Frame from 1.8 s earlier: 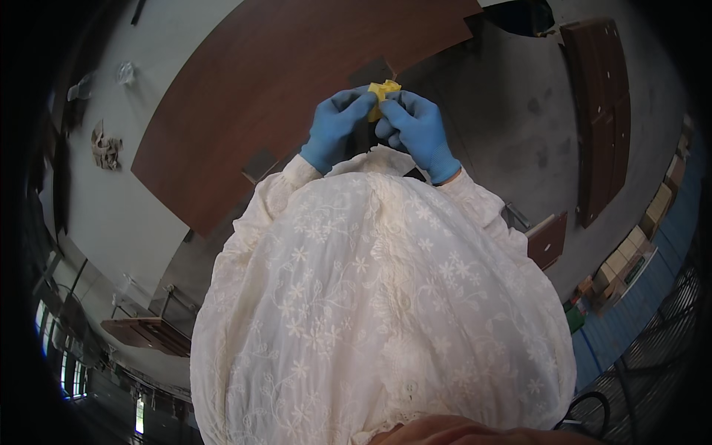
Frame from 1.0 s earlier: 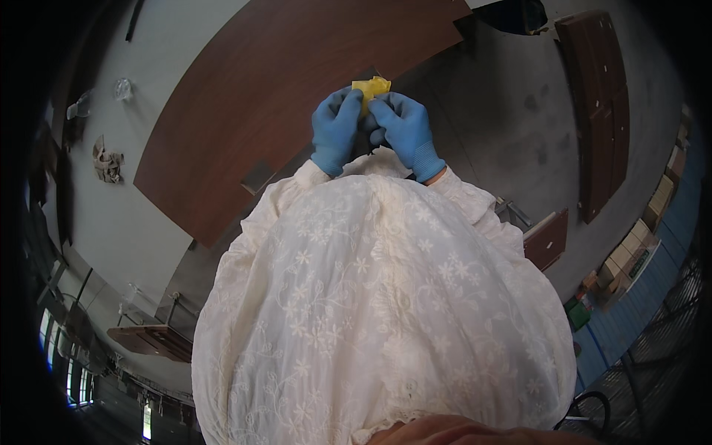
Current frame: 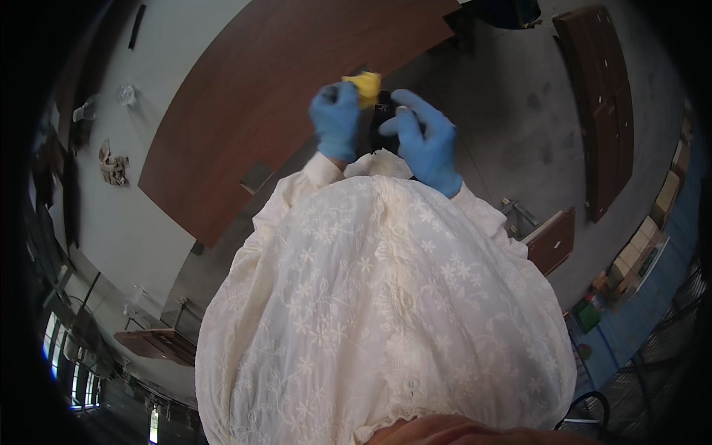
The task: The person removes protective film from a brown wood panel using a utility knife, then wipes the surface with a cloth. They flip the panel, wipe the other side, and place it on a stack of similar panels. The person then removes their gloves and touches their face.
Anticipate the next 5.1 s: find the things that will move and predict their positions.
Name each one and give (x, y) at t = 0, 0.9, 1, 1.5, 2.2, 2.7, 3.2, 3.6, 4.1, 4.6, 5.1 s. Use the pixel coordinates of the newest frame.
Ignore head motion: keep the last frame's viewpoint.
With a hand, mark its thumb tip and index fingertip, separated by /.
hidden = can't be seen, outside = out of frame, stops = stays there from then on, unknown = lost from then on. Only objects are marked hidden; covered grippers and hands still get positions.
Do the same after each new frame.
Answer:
crumpled yellow tape: (364, 87) (411, 86) (426, 81) (488, 68) hidden hidden hidden hidden hidden hidden hidden
left hand: (339, 84)/(344, 87) (400, 108)/(405, 99) (419, 99)/(420, 91) (393, 0)/outside outside (381, 1)/outside outside (268, 77)/(259, 73) (419, 49)/(427, 52) outside/(429, 17) outside
right hand: (407, 110)/(400, 95) (422, 100)/(426, 94) (437, 95)/(439, 88) (498, 75)/(493, 73) (439, 13)/(441, 19) (433, 48)/(431, 49) (488, 26)/(477, 25) (473, 31)/(462, 26) outside outside unknown

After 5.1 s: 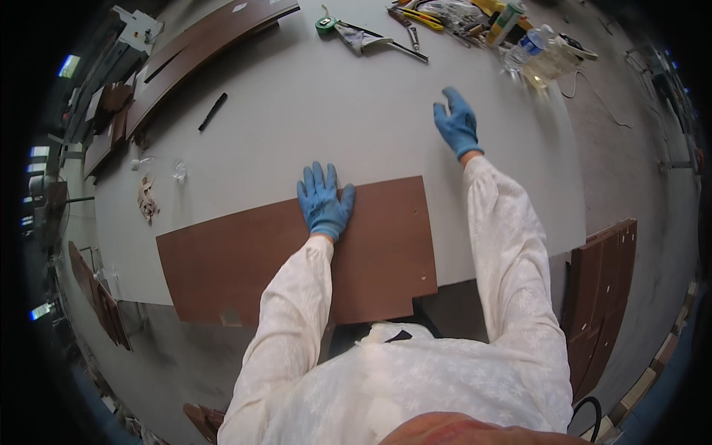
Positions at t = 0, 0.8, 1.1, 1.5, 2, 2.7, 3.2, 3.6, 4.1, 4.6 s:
yellow utility knife: (421, 18) (433, 28) (431, 44) (424, 79) (320, 312) (344, 359) (339, 351) (331, 350) stops
left hand: (350, 187)/(330, 166) (358, 193)/(337, 171) (362, 192)/(339, 171) (361, 186)/(338, 167) (329, 279)/(343, 266) (332, 336)/(326, 319) (325, 318)/(324, 311) (335, 319)/(332, 308) (331, 314)/(327, 311) (330, 313)/(328, 309)
right hand: (436, 103)/(444, 91) (434, 33)/(447, 31) (459, 26)/(476, 22) (443, 95)/(441, 92) (354, 305)/(365, 292) (349, 345)/(365, 338) (346, 342)/(362, 330) (344, 343)/(355, 330) stops

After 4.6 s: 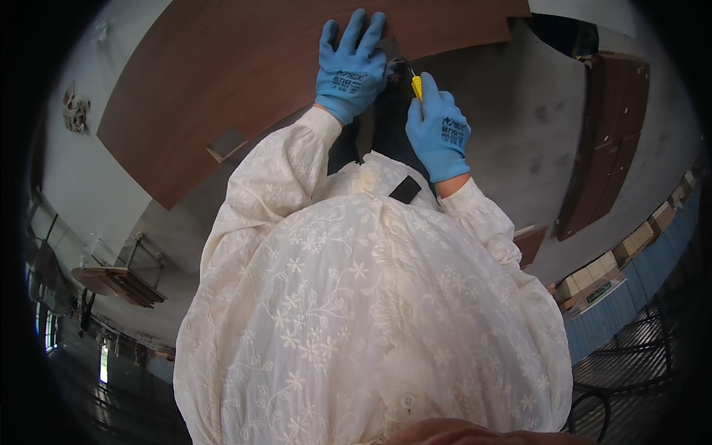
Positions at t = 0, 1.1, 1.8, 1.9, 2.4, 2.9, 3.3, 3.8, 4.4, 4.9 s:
yellow utility knife: (417, 91) (368, 106) (365, 106) stops
left hand: (380, 63)/(374, 58) (309, 62)/(296, 29) (312, 61)/(298, 26) (312, 61)/(298, 26) (310, 61)/(297, 27) (308, 61)/(294, 28) (309, 64)/(294, 27) (306, 63)/(291, 26) (311, 62)/(299, 28) (311, 63)/(299, 28)
right hand: (416, 104)/(426, 78) (366, 122)/(373, 87) (363, 124)/(372, 88) (363, 124)/(372, 89) (368, 123)/(371, 89) stops

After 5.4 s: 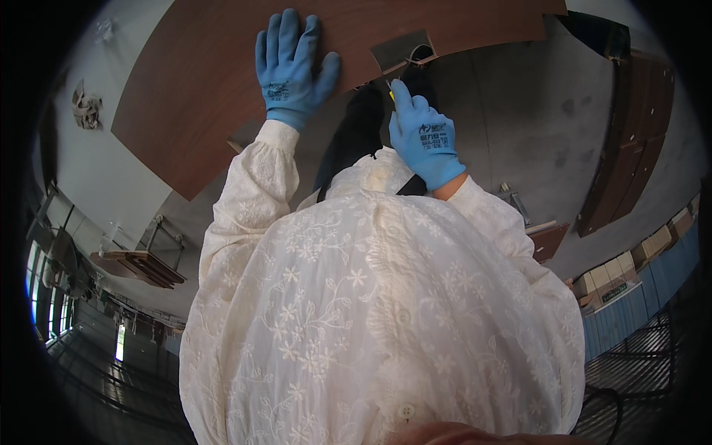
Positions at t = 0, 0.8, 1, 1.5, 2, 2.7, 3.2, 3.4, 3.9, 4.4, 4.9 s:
yellow utility knife: (393, 97) (391, 96) (391, 94) (389, 94) (388, 93) (389, 94) (389, 93) (389, 93) (404, 96) (373, 90) (399, 101)
right hand: (399, 112)/(396, 84) (395, 108)/(394, 81) (395, 104)/(393, 80) (393, 106)/(393, 81) (394, 103)/(394, 79) (395, 104)/(393, 78) (395, 106)/(394, 79) (392, 103)/(394, 78) (389, 104)/(410, 74) (364, 95)/(395, 49) (396, 110)/(404, 90)

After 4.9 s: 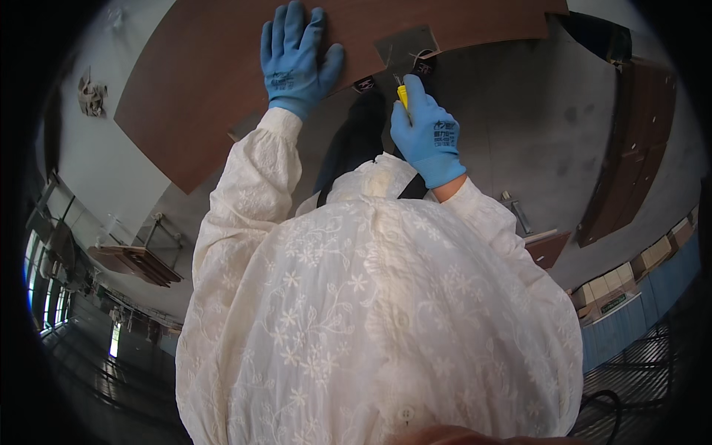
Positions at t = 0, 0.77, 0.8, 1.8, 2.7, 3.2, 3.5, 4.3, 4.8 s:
yellow utility knife: (403, 97) (397, 88) (397, 87) (395, 88) (410, 122) (424, 126) (442, 120) (464, 85) (464, 21)
left hand: (334, 48)/(318, 10) (337, 47)/(320, 9) (337, 48)/(321, 9) (380, 72)/(407, 48) (372, 25)/outside (392, 59)/(377, 17) (407, 61)/(383, 17) (430, 27)/outside (428, 29)/outside
right hand: (399, 106)/(408, 85) (395, 97)/(402, 79) (396, 96)/(402, 78) (399, 104)/(402, 85) (412, 131)/(411, 116) (421, 133)/(424, 114) (436, 123)/(441, 101) (457, 85)/(466, 64) (446, 32)/(464, 0)

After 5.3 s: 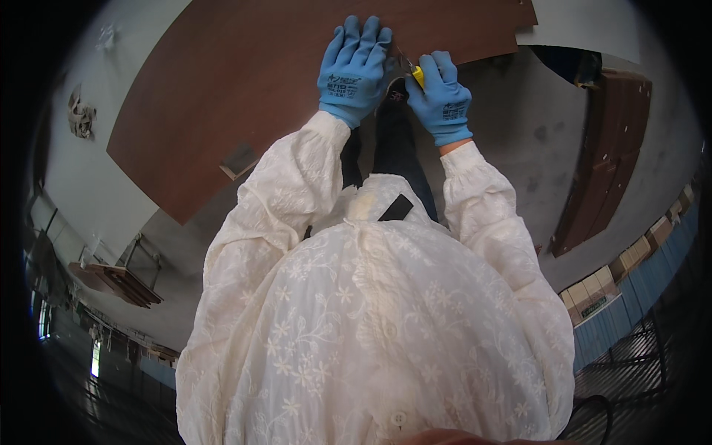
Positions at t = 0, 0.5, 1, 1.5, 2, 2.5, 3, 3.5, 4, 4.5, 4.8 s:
yellow utility knife: (417, 76) (451, 90) (426, 100) (425, 98) (427, 98) (423, 100) (414, 133) (426, 150) (442, 147) (455, 149) (454, 154)
brown notched wood panel: (287, 61) (287, 61) (287, 61) (287, 61) (287, 61) (287, 61) (287, 61) (287, 61) (292, 42) (288, 32) (285, 31)
left hand: (389, 58)/(387, 31) (395, 72)/(385, 29) (399, 78)/(385, 29) (393, 74)/(387, 30) (388, 64)/(389, 33) (391, 70)/(387, 31) (388, 67)/(389, 26) (391, 104)/(395, 68) (406, 70)/(397, 33) (401, 69)/(395, 29) (400, 61)/(396, 26)
right hand: (411, 76)/(424, 60) (439, 91)/(452, 74) (419, 104)/(427, 94) (419, 105)/(432, 102) (420, 107)/(432, 106) (418, 105)/(428, 102) (412, 138)/(418, 137) (423, 156)/(428, 155) (439, 152)/(443, 151) (453, 153)/(454, 150) (452, 158)/(455, 156)

